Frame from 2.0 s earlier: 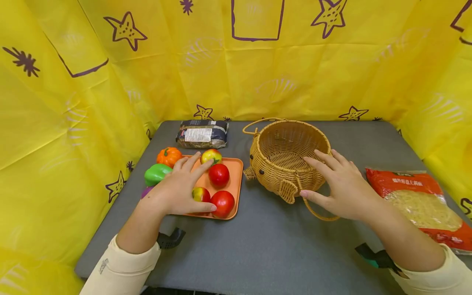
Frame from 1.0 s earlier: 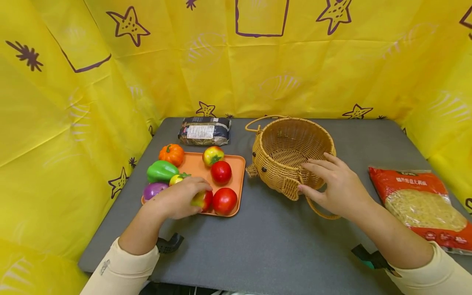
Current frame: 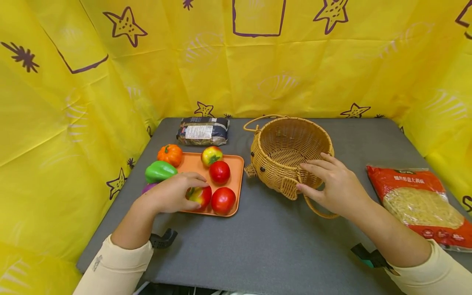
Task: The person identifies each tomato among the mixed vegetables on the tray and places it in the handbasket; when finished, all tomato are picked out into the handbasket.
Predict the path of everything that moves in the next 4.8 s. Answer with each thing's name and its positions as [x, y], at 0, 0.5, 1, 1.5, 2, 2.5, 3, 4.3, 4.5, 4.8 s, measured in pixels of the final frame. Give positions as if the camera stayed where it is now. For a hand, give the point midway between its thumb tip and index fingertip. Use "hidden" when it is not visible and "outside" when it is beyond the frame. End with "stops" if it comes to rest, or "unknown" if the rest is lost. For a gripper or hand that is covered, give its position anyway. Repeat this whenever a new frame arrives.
red and yellow tomato: [201, 197] [203, 173] [231, 144] [265, 132] [286, 142] [278, 158] stops
large red tomato: [223, 201] [223, 201] [223, 201] [223, 201] [223, 201] [223, 201] [223, 201] [224, 200] [224, 199] [225, 191]
left hand: [201, 197] [204, 174] [230, 146] [265, 134] [286, 145] [286, 150] [262, 152] [226, 205] [225, 204] [227, 197]

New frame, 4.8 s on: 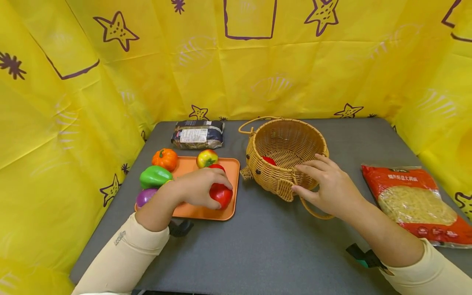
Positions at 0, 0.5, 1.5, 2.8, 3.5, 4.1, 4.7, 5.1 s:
large red tomato: [221, 195] [227, 174] [272, 137] [282, 154] stops
deep red tomato: [216, 168] [216, 168] [216, 168] [216, 168] [218, 175] [218, 175] [223, 162] [232, 145]
left hand: [223, 200] [231, 177] [274, 141] [244, 150] [220, 177] [219, 178] [224, 165] [232, 148]

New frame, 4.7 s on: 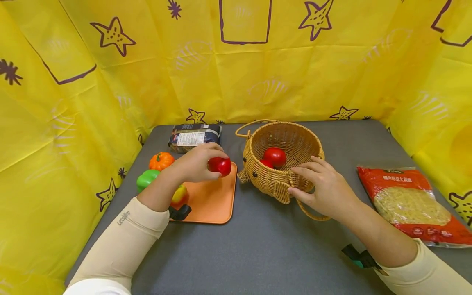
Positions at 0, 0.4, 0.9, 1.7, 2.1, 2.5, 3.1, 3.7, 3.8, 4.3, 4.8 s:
deep red tomato: [220, 166] [228, 148] [252, 136] hidden hidden hidden hidden hidden hidden hidden hidden
yellow-red tomato with green stem: [205, 162] [205, 162] [205, 162] [205, 162] [205, 162] [206, 164] [206, 164] [211, 158] [213, 154] [236, 131] [272, 133]
left hand: [221, 168] [229, 151] [253, 139] [267, 148] [236, 148] [211, 155] [206, 163] [211, 158] [212, 154] [237, 134] [272, 138]

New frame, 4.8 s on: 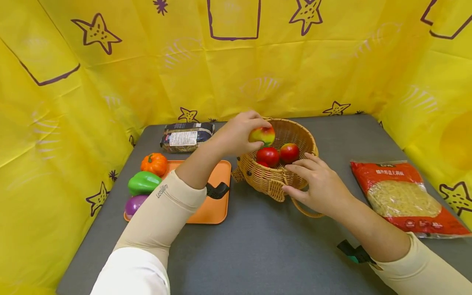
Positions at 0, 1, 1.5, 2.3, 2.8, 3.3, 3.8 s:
yellow-red tomato with green stem: [167, 195] [167, 195] [167, 195] [172, 196] [180, 193] [203, 171] [237, 144]
left hand: [265, 136] [240, 145] [195, 168] [173, 196] [180, 192] [202, 172] [234, 144]

